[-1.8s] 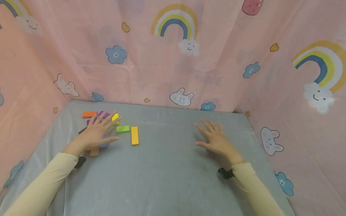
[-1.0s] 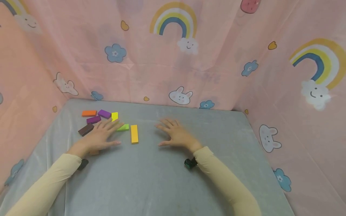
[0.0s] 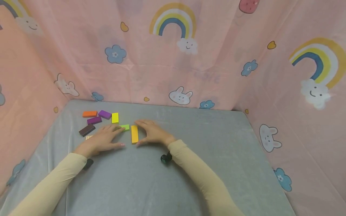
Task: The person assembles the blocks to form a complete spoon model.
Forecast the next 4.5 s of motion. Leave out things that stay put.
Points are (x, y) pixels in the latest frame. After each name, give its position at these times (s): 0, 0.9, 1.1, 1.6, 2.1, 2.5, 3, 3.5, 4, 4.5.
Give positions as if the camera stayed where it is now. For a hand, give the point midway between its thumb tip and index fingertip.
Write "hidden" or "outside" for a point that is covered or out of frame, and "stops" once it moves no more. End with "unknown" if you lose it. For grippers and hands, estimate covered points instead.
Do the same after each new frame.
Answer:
long amber block: (135, 134) (134, 134) (135, 134) (136, 134) (146, 136) (162, 138) (167, 140) (171, 141) (176, 142) (176, 142)
right hand: (141, 133) (138, 134) (137, 134) (139, 134) (150, 137) (165, 139) unknown

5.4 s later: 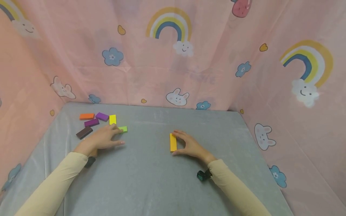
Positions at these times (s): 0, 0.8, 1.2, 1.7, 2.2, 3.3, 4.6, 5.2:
lime green block: (122, 129) (122, 129) (122, 129) (122, 129) (122, 129) (122, 128) (163, 126) (172, 131)
left hand: (129, 138) (128, 136) (128, 135) (125, 130) (123, 130) (123, 129) (165, 127) (174, 131)
right hand: (177, 143) (179, 153) stops

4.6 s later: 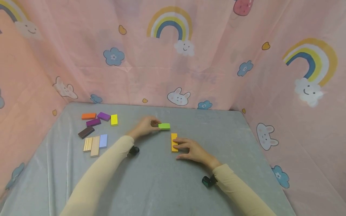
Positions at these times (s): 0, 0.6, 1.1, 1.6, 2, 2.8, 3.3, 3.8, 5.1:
lime green block: (164, 126) (173, 130) stops
left hand: (166, 126) (175, 130) (175, 130) (175, 131) (175, 131) (173, 131) (157, 127) (127, 117) (119, 120)

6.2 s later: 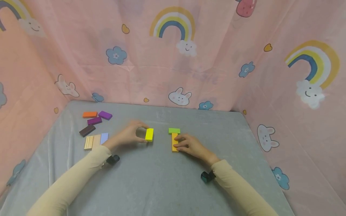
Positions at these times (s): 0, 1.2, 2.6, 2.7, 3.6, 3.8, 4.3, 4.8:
bright yellow block: (149, 134) (171, 154) (175, 158) stops
left hand: (153, 135) (175, 154) (179, 158) (179, 159) (179, 158) (179, 158) (178, 158) (171, 152)

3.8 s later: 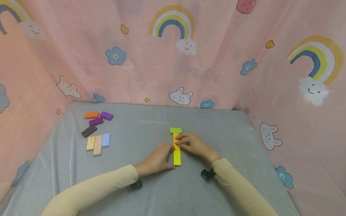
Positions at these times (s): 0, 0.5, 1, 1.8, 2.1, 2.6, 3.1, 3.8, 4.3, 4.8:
left hand: (180, 158) (179, 157) (172, 151) (130, 122) (113, 114) (98, 110) (96, 113) stops

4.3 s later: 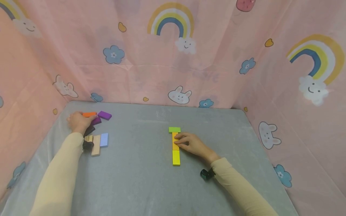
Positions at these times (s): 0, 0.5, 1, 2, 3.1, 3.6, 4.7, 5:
orange block: (89, 114) (89, 113) (96, 109) (150, 127) (178, 171) stops
left hand: (95, 115) (95, 114) (103, 109) (154, 128) (183, 171) stops

